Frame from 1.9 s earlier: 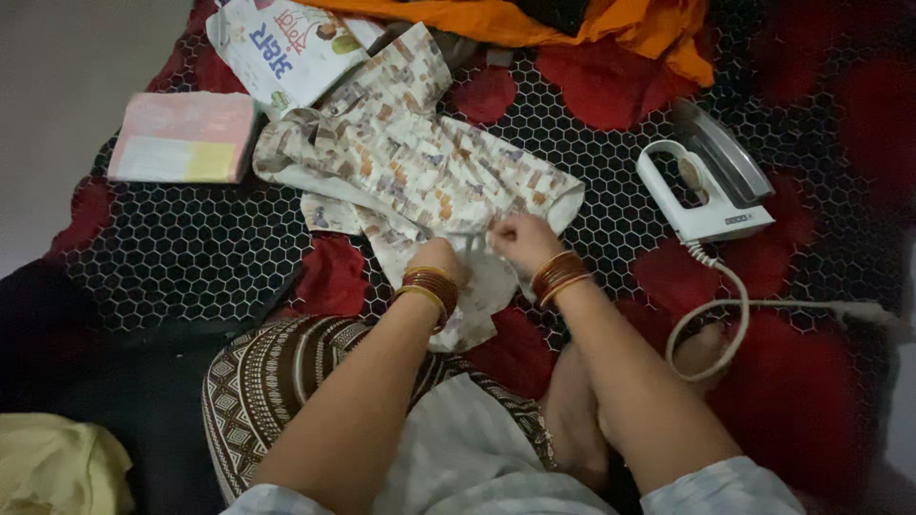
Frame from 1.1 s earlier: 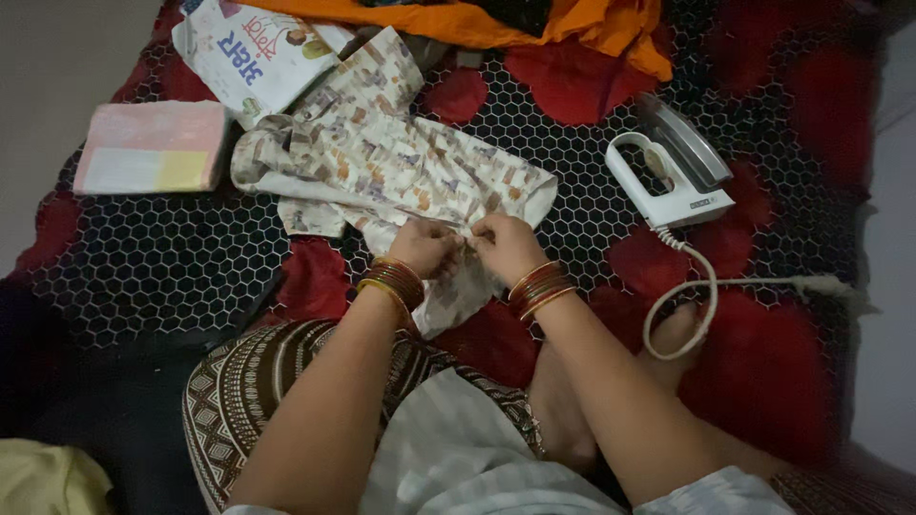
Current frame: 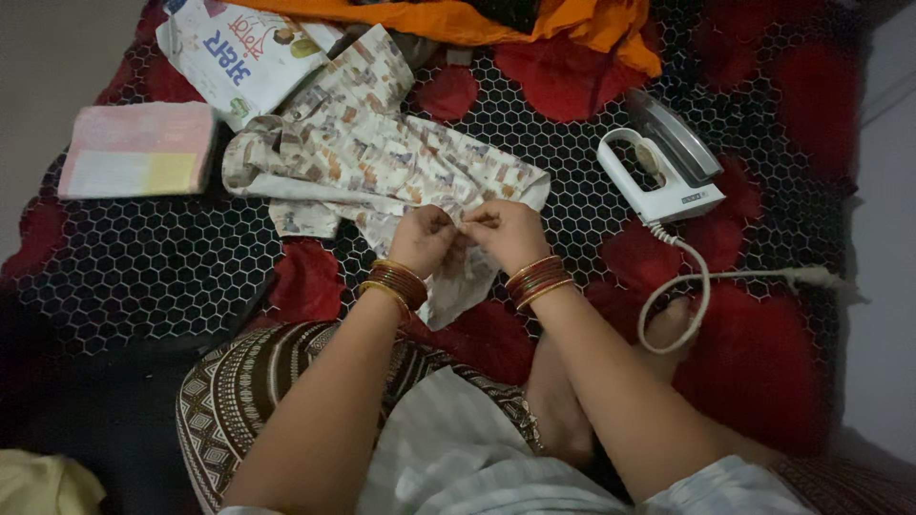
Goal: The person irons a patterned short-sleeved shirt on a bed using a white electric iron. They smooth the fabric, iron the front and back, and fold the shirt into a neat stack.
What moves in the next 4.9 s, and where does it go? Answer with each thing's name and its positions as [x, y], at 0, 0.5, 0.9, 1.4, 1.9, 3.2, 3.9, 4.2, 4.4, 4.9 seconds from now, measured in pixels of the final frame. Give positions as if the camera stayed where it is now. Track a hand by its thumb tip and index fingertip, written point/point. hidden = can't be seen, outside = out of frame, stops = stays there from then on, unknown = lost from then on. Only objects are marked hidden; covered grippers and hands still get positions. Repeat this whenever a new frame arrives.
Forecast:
patterned cream short-sleeved shirt: [394, 175] [396, 173] [398, 174] [390, 177] [387, 172] [382, 161] stops
left hand: [453, 227]/[453, 227] [448, 223]/[446, 234] [454, 228]/[450, 231] [397, 228]/[401, 232] [413, 227]/[419, 229] [412, 190]/[412, 193] [415, 187]/[421, 196] [415, 185]/[420, 192] [411, 186]/[418, 189] [415, 183]/[426, 188]
right hand: [465, 226]/[468, 219] [470, 225]/[464, 210] [475, 219]/[473, 226] [472, 213]/[471, 210] [433, 217]/[435, 211] [422, 190]/[424, 181] [430, 188]/[429, 177] [435, 183]/[433, 178] [433, 183]/[427, 173] [424, 180]/[425, 169]

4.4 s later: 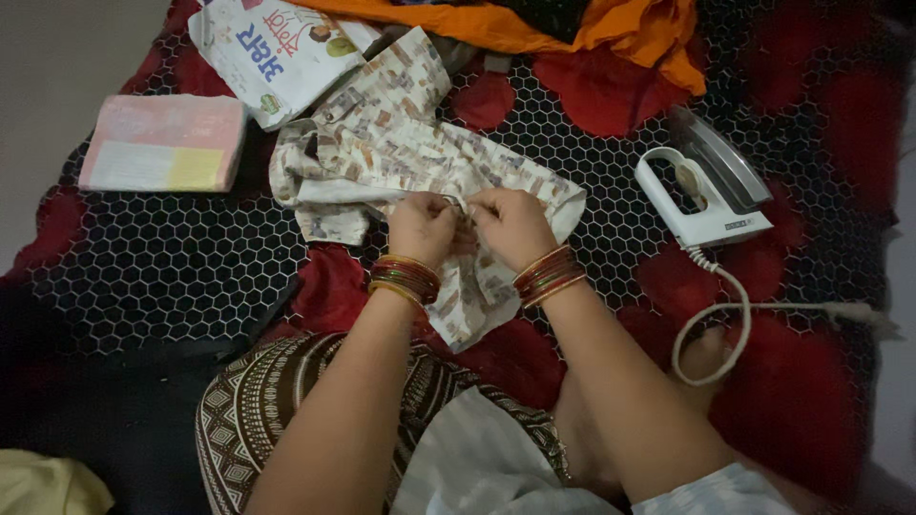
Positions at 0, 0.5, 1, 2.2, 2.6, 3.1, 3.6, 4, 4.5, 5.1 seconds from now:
left hand: [452, 209]/[458, 212] [455, 206]/[465, 211] [453, 204]/[459, 212] [415, 213]/[420, 218] [404, 197]/[388, 206] [401, 180]/[415, 189] [435, 201]/[437, 210] [438, 202]/[437, 215] [435, 192]/[440, 202] [440, 191]/[442, 202]
right hand: [476, 209]/[470, 197] [469, 205]/[470, 194] [465, 212]/[461, 200] [444, 203]/[446, 200] [444, 188]/[445, 186] [447, 194]/[440, 192] [449, 204]/[451, 214] [450, 206]/[455, 200] [457, 197]/[456, 189] [455, 193]/[451, 184]

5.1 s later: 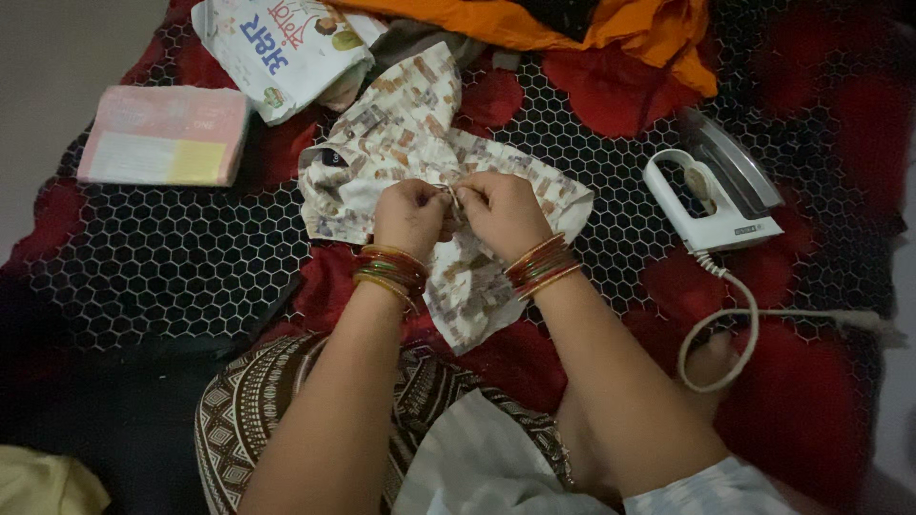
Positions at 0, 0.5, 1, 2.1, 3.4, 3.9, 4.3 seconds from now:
patterned cream short-sleeved shirt: [437, 177] [441, 176] [439, 178] [465, 201] [459, 207] stops
left hand: [446, 191]/[448, 201] [439, 198]/[446, 213] [445, 198]/[450, 206] [434, 216]/[442, 221] [412, 196]/[397, 187] [443, 230]/[407, 223] [460, 216]/[443, 225]
right hand: [463, 193]/[458, 184] [464, 201]/[453, 190] [463, 204]/[452, 192] [513, 241]/[524, 239] [472, 232]/[478, 236] [476, 226]/[484, 232] [478, 217]/[478, 214]

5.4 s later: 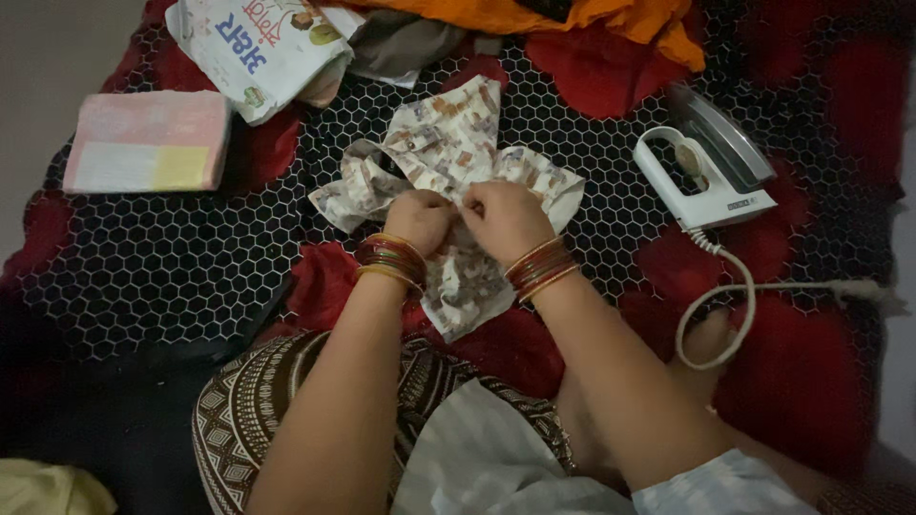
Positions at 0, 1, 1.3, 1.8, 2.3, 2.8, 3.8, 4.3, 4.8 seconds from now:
left hand: [453, 209]/[455, 215] [456, 206]/[455, 206] [457, 208]/[454, 208] [457, 200]/[461, 217] [462, 200]/[469, 211] [469, 205]/[468, 205] [398, 188]/[410, 200] [429, 201]/[423, 190] [406, 172]/[413, 172]
right hand: [467, 210]/[473, 207] [473, 204]/[471, 196] [474, 206]/[467, 194] [476, 207]/[474, 194] [483, 204]/[478, 194] [491, 197]/[491, 193] [434, 191]/[447, 186] [426, 186]/[441, 176] [481, 131]/[486, 128]

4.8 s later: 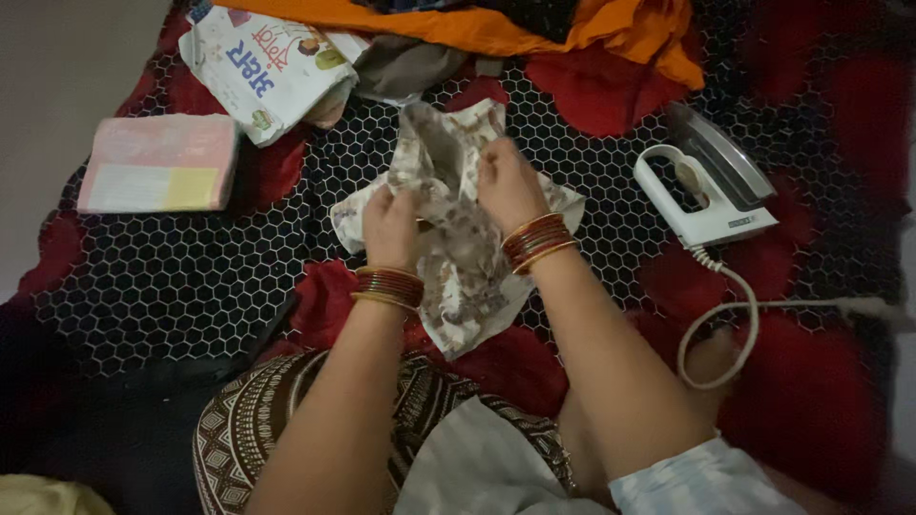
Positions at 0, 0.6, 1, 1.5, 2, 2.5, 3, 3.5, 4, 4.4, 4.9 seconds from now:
patterned cream short-sleeved shirt: [454, 226] [460, 230] [462, 234] [464, 235] [465, 235] [467, 235] [468, 235] [472, 237] [474, 237] [474, 237] [467, 240]
left hand: [409, 195]/[416, 195] [442, 193]/[443, 197] [449, 207]/[436, 219] [446, 203]/[432, 216] [452, 209]/[444, 226] [448, 201]/[444, 215] [460, 194]/[457, 203] [458, 192]/[454, 205] [461, 197]/[459, 203] [463, 198]/[466, 206] [458, 204]/[464, 206]
right hand: [481, 156]/[486, 153] [465, 214]/[467, 209] [474, 212]/[472, 212] [472, 215]/[473, 219] [490, 202]/[479, 209] [487, 210]/[487, 203] [488, 203]/[490, 179] [520, 188]/[507, 179] [528, 192]/[507, 179] [509, 192]/[500, 191] [480, 218]/[473, 191]

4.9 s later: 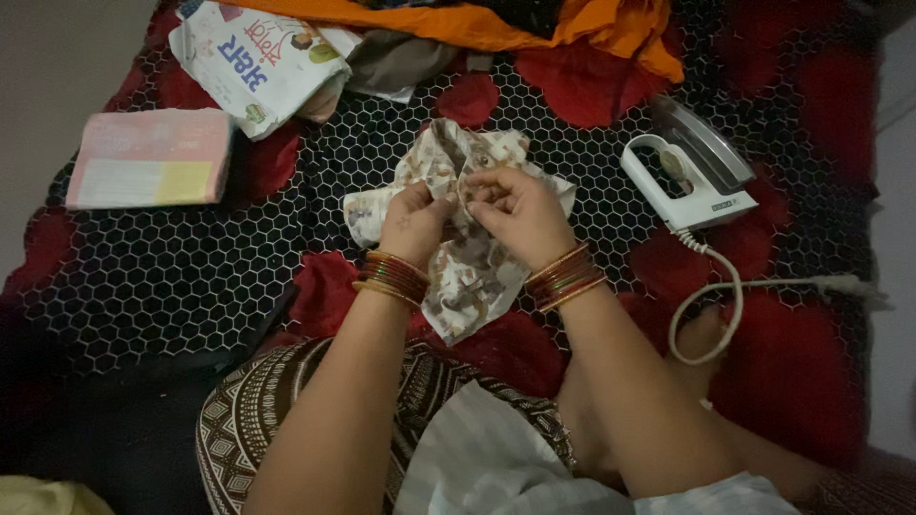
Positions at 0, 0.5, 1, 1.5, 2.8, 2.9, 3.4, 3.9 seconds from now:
patterned cream short-sleeved shirt: [461, 232] [461, 234] [461, 228] [454, 224] [663, 134] [574, 105] [438, 114] [460, 114]
left hand: [450, 197]/[456, 199] [449, 190]/[458, 197] [441, 186]/[449, 197] [376, 231]/[355, 185] [543, 87]/[567, 109] [427, 73]/[463, 85] [391, 217]/[384, 258] [395, 185]/[398, 193]
right hand: [472, 209]/[465, 183] [469, 213]/[465, 183] [481, 197]/[482, 177] [529, 151]/[520, 132] outside outside [536, 150]/[540, 128] [581, 168]/[591, 166]

